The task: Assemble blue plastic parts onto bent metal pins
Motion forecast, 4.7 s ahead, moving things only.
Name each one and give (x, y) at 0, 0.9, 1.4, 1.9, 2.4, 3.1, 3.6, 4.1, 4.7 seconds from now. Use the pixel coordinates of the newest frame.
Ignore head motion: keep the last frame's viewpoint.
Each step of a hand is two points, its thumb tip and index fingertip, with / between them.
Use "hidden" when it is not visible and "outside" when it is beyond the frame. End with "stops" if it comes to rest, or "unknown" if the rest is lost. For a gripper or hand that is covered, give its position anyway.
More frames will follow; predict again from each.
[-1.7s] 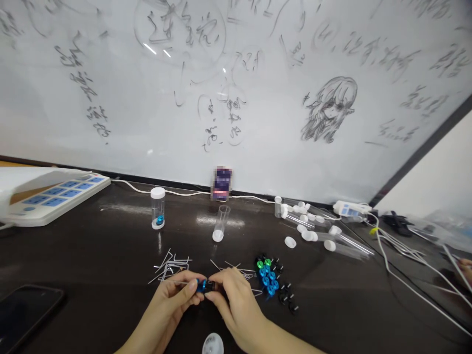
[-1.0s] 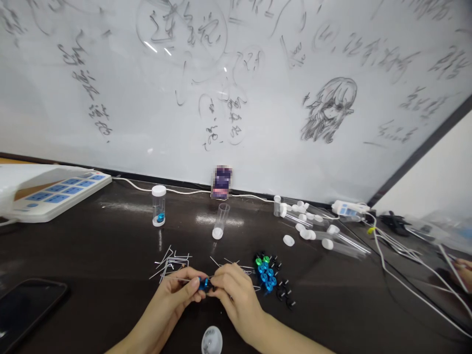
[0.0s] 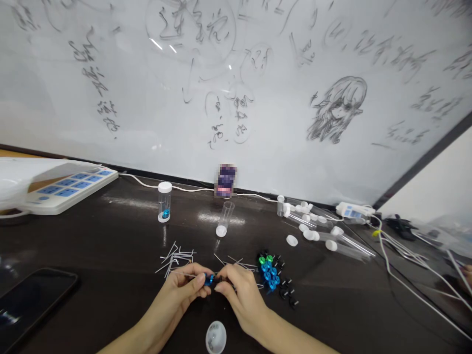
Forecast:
right hand: (215, 281)/(216, 286) (218, 281)/(212, 282) (216, 283)/(212, 283) (213, 285)/(214, 274) (220, 275)/(219, 283) (216, 281)/(216, 284) stops

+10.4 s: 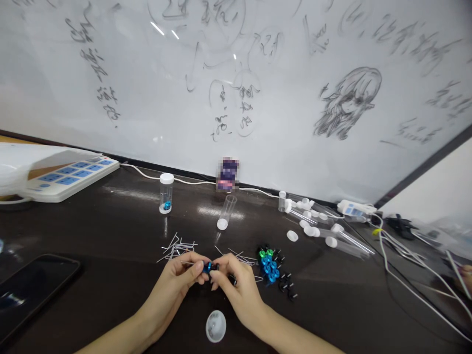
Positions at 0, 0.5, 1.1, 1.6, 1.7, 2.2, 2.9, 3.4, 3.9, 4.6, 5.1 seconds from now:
right hand: (214, 271)/(212, 270) (213, 272)/(212, 270) (213, 272)/(215, 272) (213, 271)/(214, 276) (214, 270)/(214, 276) (219, 264)/(216, 288) (214, 269)/(216, 281) (213, 271)/(218, 281) (214, 268)/(215, 278) (220, 260)/(219, 287) (214, 268)/(218, 277)

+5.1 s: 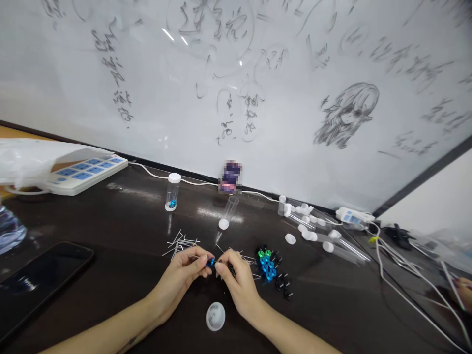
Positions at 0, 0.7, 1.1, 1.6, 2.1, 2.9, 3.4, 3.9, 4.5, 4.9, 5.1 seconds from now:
right hand: (216, 263)/(219, 272) (214, 267)/(217, 270) (219, 260)/(217, 282) (218, 262)/(217, 278) (220, 259)/(218, 281) (230, 257)/(217, 275) (224, 260)/(222, 274) (219, 260)/(220, 276) (218, 262)/(219, 279) (227, 257)/(218, 264) (220, 263)/(217, 269)

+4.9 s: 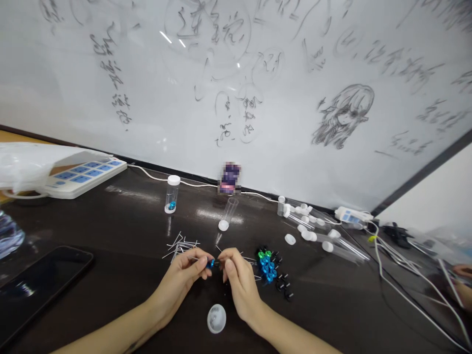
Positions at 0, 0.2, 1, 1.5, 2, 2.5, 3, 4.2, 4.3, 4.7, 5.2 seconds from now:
right hand: (227, 259)/(218, 266) (220, 265)/(217, 271) (218, 264)/(218, 279) (219, 269)/(217, 268) (215, 268)/(217, 271) (217, 267)/(216, 267) (216, 267)/(218, 272) (214, 268)/(217, 271) (215, 267)/(217, 275) (216, 266)/(217, 278) (215, 267)/(216, 274)

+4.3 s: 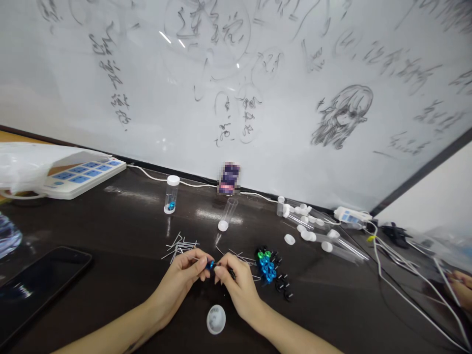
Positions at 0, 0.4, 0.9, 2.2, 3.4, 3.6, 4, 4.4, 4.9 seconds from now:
right hand: (215, 267)/(216, 275) (215, 266)/(217, 279) (214, 267)/(216, 274) (216, 267)/(216, 265) (217, 263)/(218, 283) (220, 260)/(217, 285) (215, 267)/(216, 272) (217, 264)/(216, 279) (218, 263)/(218, 279)

